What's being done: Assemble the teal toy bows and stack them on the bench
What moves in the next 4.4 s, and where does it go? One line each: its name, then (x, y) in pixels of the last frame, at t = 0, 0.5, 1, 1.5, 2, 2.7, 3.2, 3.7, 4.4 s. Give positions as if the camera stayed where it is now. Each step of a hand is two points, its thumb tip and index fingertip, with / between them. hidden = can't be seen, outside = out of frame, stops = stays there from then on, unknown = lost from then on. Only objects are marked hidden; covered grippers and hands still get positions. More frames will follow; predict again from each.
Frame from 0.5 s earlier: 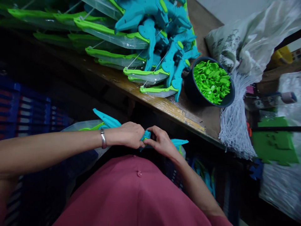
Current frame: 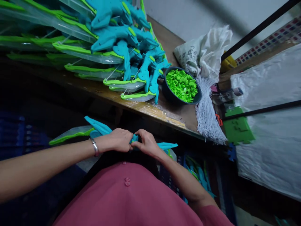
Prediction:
teal toy bow with green limbs: (135, 141) (128, 138) (126, 140) (125, 142) (126, 141) (126, 147) (85, 97) (0, 55) (85, 112)
small green plastic cap: hidden hidden hidden hidden hidden hidden hidden (184, 80) (89, 117)
left hand: (133, 147)/(128, 143) (129, 144)/(122, 139) (127, 145)/(123, 141) (125, 147)/(119, 143) (127, 145)/(121, 144) (126, 145)/(125, 139) (60, 106)/(103, 91) (40, 75)/(51, 59) (89, 125)/(93, 108)
right hand: (133, 143)/(134, 137) (126, 140)/(128, 134) (126, 143)/(128, 138) (128, 151)/(126, 139) (124, 148)/(126, 142) (145, 121)/(145, 117) (176, 88)/(179, 89) (178, 79)/(176, 77) (100, 118)/(86, 110)

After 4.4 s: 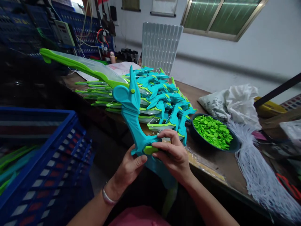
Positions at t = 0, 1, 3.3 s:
teal toy bow with green limbs: (147, 146) (150, 149) (144, 174)
small green plastic cap: (150, 150) (152, 152) (145, 177)
left hand: (147, 155)/(148, 144) (155, 155)/(152, 147) (146, 167)/(151, 158)
right hand: (154, 151)/(152, 146) (156, 153)/(155, 140) (254, 168)/(257, 173)

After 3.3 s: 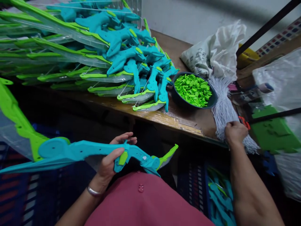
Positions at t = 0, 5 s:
teal toy bow with green limbs: (121, 155) (138, 178)
white bowstring: (229, 124) (153, 145)
left hand: (123, 148)/(128, 137) (42, 151)/(65, 150)
right hand: (225, 118)/(227, 121) (152, 145)/(149, 143)

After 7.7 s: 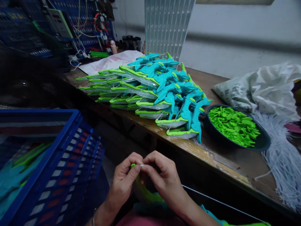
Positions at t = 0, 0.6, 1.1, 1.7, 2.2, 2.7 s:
teal toy bow with green limbs: (162, 206) (164, 212) (163, 213) (163, 215) (163, 214) (156, 198)
white bowstring: (198, 192) (199, 192) (198, 190) (199, 190) (198, 188) (212, 200)
left hand: (139, 166)/(143, 170) (142, 162)/(143, 171) (142, 163)/(142, 171) (142, 164)/(142, 172) (142, 162)/(142, 168) (144, 160)/(144, 170)
right hand: (144, 164)/(145, 168) (147, 169)/(143, 173) (148, 163)/(146, 169) (148, 169)/(142, 171) (148, 170)/(147, 169) (158, 173)/(157, 182)

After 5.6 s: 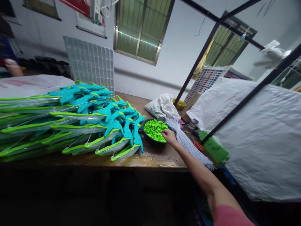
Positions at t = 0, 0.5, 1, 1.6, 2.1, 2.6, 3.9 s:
teal toy bow with green limbs: hidden hidden (124, 210) (124, 215) (124, 217) (127, 216) (111, 215)
small green plastic cap: hidden hidden (159, 140) (127, 210) (125, 212) (129, 217) (109, 222)

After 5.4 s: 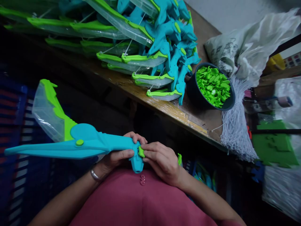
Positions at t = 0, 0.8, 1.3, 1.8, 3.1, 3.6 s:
teal toy bow with green limbs: (135, 153) (137, 155) (139, 152) (140, 155) (136, 142) hidden
small green plastic cap: (141, 152) (142, 153) (143, 148) (143, 150) (137, 141) hidden
white bowstring: (218, 128) (218, 128) (218, 128) (218, 128) (221, 126) (225, 126)
left hand: (132, 153)/(136, 143) (134, 155)/(135, 146) (136, 147)/(134, 143) (139, 152)/(135, 147) (133, 135)/(134, 134) unknown
right hand: (144, 160)/(141, 155) (146, 162)/(143, 160) (135, 175)/(147, 158) (138, 167)/(147, 158) (214, 129)/(217, 133) (215, 126)/(217, 128)

